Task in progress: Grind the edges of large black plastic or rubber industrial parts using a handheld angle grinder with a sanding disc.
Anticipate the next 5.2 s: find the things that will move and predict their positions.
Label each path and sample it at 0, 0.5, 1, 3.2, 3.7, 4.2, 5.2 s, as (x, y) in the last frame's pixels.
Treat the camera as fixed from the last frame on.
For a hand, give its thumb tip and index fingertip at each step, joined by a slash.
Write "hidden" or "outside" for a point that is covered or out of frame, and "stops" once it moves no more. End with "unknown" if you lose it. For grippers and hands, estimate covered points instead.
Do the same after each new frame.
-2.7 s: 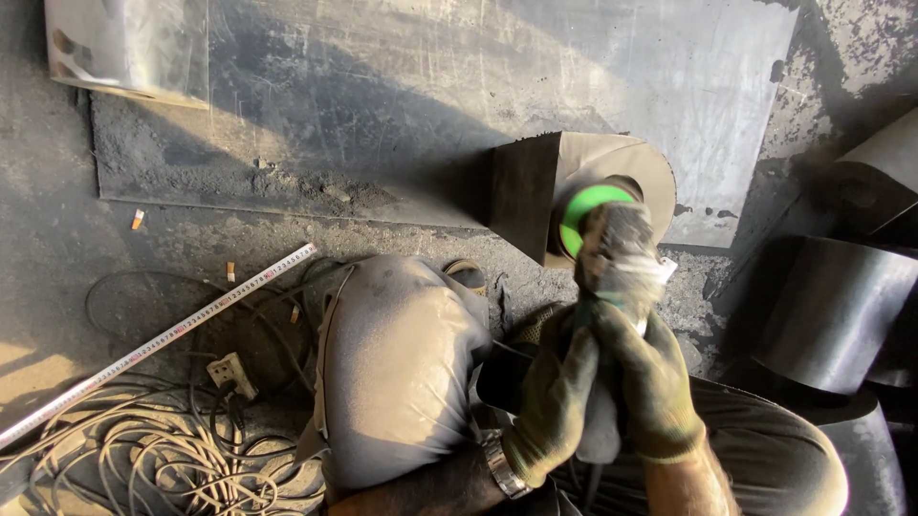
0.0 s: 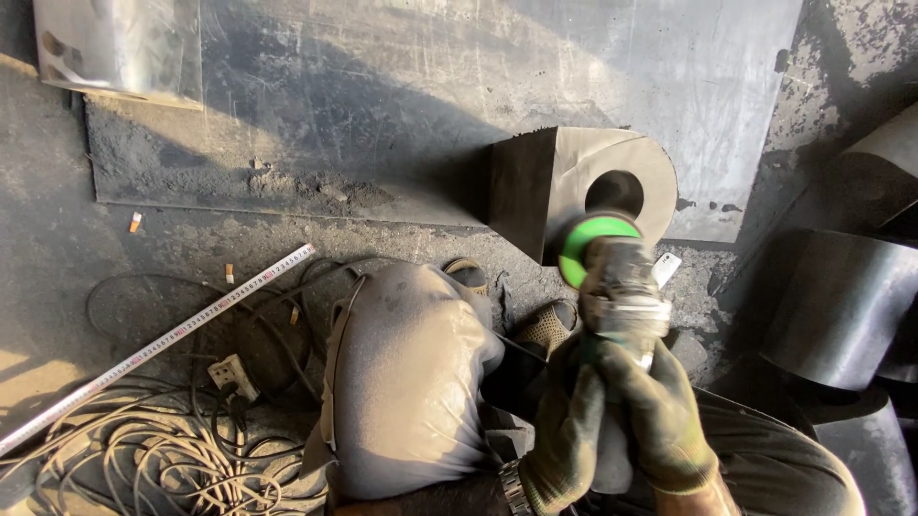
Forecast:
angle grinder with green disc: (621, 322) (614, 314) (678, 349) (630, 334) (620, 329) (667, 348) (720, 387)
right hand: (614, 355)/(600, 333) (609, 342)/(591, 321) (677, 375)/(651, 350) (625, 358)/(604, 334) (608, 359)/(589, 339) (669, 381)/(646, 351) (733, 403)/(686, 364)

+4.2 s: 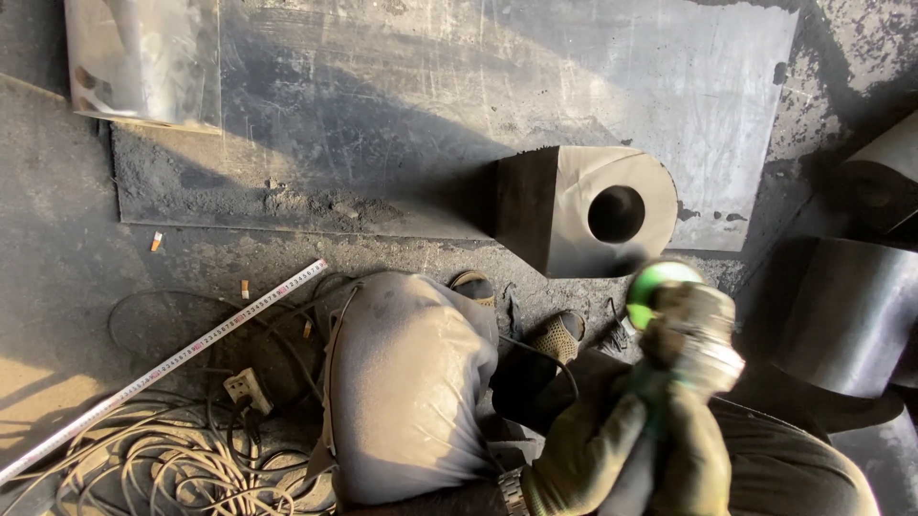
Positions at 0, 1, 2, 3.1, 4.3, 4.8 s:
angle grinder with green disc: (681, 365) (739, 406) (567, 361) (580, 363) (544, 384) (574, 381)
dark rounded block with bore hole: (592, 211) (592, 211) (593, 213) (589, 218) (544, 211) (542, 209)
left hand: outside/(660, 500) (568, 432)/(565, 396) (622, 172)/(595, 137) (619, 178)/(588, 153) (558, 205)/(576, 105) (555, 204)/(574, 104)
right hand: (686, 399)/(663, 368) (753, 423)/(703, 382) (544, 387)/(539, 362) (561, 391)/(554, 360) (525, 425)/(521, 370) (559, 424)/(548, 380)

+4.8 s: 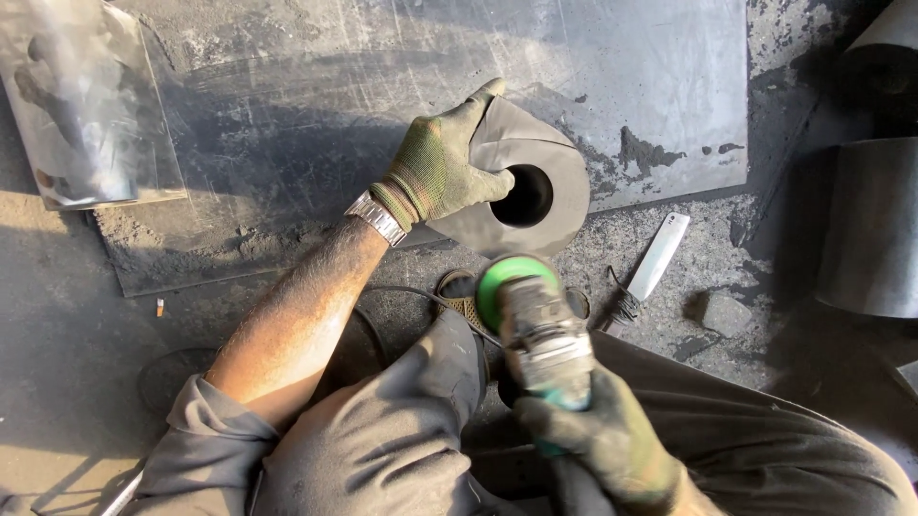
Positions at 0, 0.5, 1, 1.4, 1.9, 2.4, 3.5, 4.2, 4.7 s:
angle grinder with green disc: (549, 365) (562, 355) (552, 346) (579, 348) (556, 341) (579, 341) (569, 346) (539, 372) (541, 377)
left hand: (505, 181)/(495, 70) (512, 147)/(490, 98) (446, 161)/(461, 162) (403, 204)/(430, 203) (399, 208)/(419, 203) (394, 199)/(410, 193) (489, 165)/(475, 90) stops
right hand: (532, 415)/(527, 367) (544, 400)/(537, 354) (541, 394)/(530, 350) (554, 380)/(550, 356) (529, 376)/(521, 361) (553, 374)/(546, 345) (547, 383)/(546, 345) (522, 420)/(518, 358) (525, 425)/(521, 353)

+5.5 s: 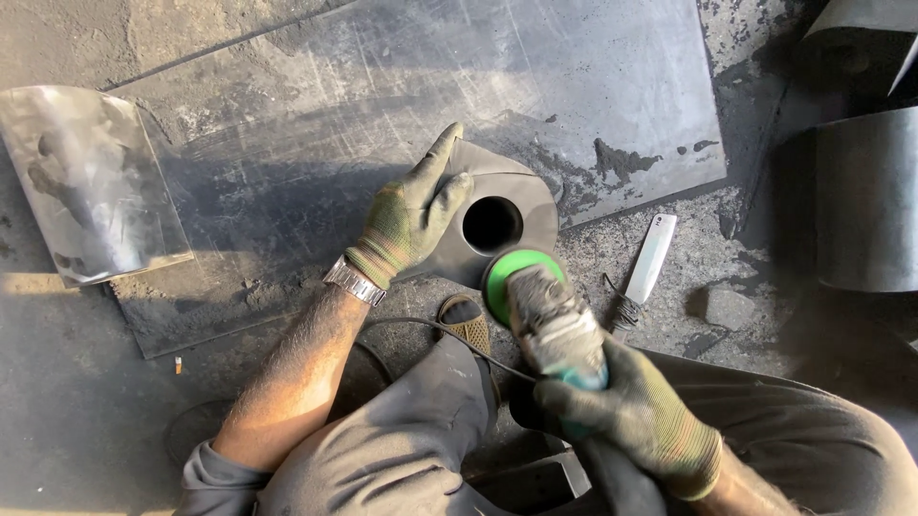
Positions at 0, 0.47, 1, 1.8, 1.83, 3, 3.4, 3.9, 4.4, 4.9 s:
angle grinder with green disc: (562, 351) (576, 359) (664, 343) (616, 339) (617, 339) (604, 360) (633, 357) (632, 365) (624, 373) (613, 369)
left hand: (461, 181)/(451, 123) (464, 182)/(454, 121) (494, 206)/(468, 117) unknown
right hand: (551, 389)/(548, 341) (560, 401)/(549, 352) (647, 378)/(636, 351) (597, 367)/(593, 353) (597, 366)/(595, 351) (581, 405)/(583, 386) (613, 397)/(611, 384) (618, 415)/(613, 396) (605, 418)/(606, 400) (584, 412)/(585, 401)

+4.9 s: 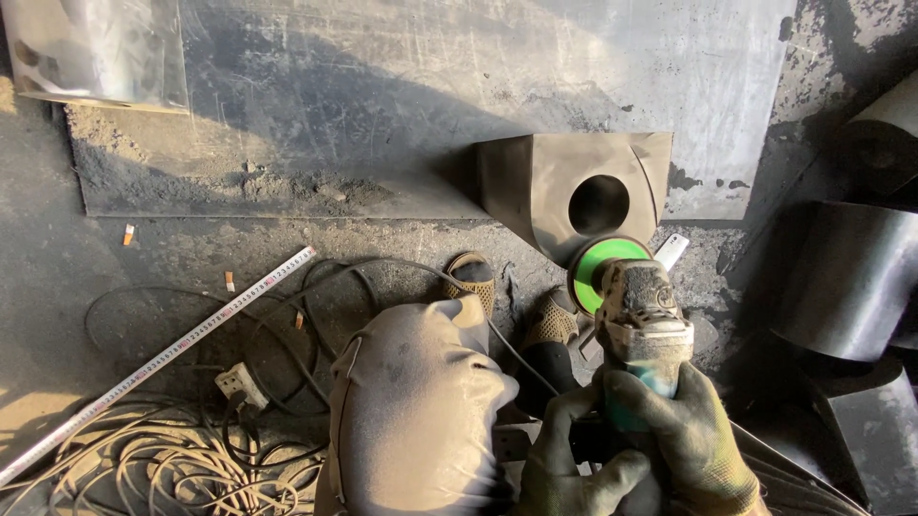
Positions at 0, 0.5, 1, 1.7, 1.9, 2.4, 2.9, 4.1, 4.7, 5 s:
angle grinder with green disc: (641, 347) (632, 328) (645, 335) (618, 328) (634, 334) (637, 331) (743, 357) (602, 352) (580, 354) (605, 344)
dark rounded block with bore hole: (582, 195) (582, 195) (582, 195) (582, 195) (582, 195) (582, 195) (582, 195) (594, 176) stops
left hand: (630, 459)/(599, 387) (623, 442)/(588, 371) (638, 452)/(601, 378) (624, 448)/(583, 376) (628, 452)/(590, 379) (630, 445)/(593, 375) unknown
right hand: (617, 379)/(605, 370) (606, 385)/(594, 358) (618, 369)/(607, 364) (597, 369)/(589, 357) (614, 375)/(603, 359) (617, 367)/(606, 354) (718, 380)/(715, 354) (578, 394)/(596, 329) (563, 405)/(574, 332) (580, 398)/(589, 324)

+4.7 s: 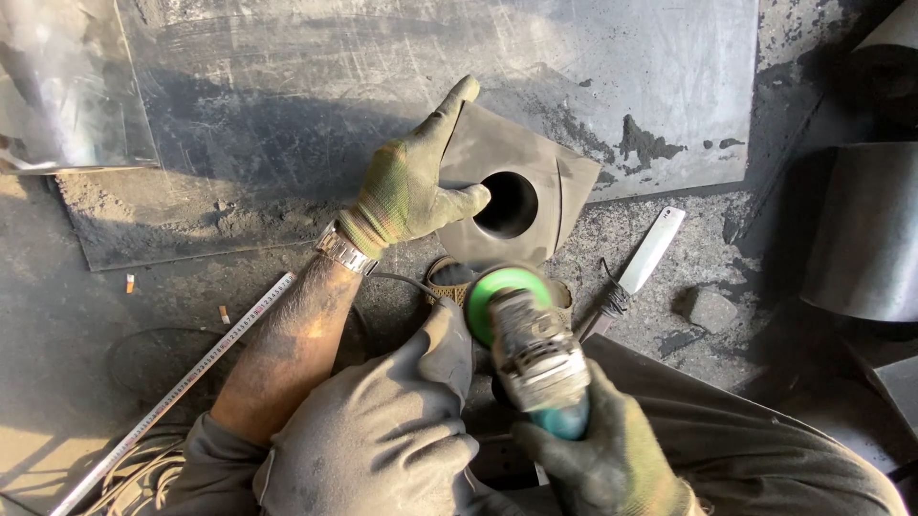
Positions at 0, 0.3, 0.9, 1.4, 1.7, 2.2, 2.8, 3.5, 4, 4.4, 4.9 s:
angle grinder with green disc: (542, 376) (567, 363) (546, 357) (565, 338) (505, 358) (529, 336) (561, 371) (533, 372) (538, 371) (551, 370) (573, 356)
left hand: (480, 199)/(459, 79) (484, 189)/(456, 81) (474, 166)/(460, 86) (459, 151)/(457, 88) (459, 147)/(464, 85) (461, 153)/(466, 93) (471, 178)/(512, 80) (475, 190)/(517, 102) (481, 185)/(524, 94) (476, 185)/(520, 99) (476, 190)/(517, 102)
right hand: (522, 434)/(538, 350) (538, 426)/(553, 340) (524, 412)/(539, 337) (535, 396)/(548, 332) (491, 418)/(502, 333) (512, 398)/(531, 318) (535, 430)/(554, 343) (518, 427)/(539, 344) (522, 425)/(540, 345) (537, 427)/(553, 341) (551, 413)/(564, 339)

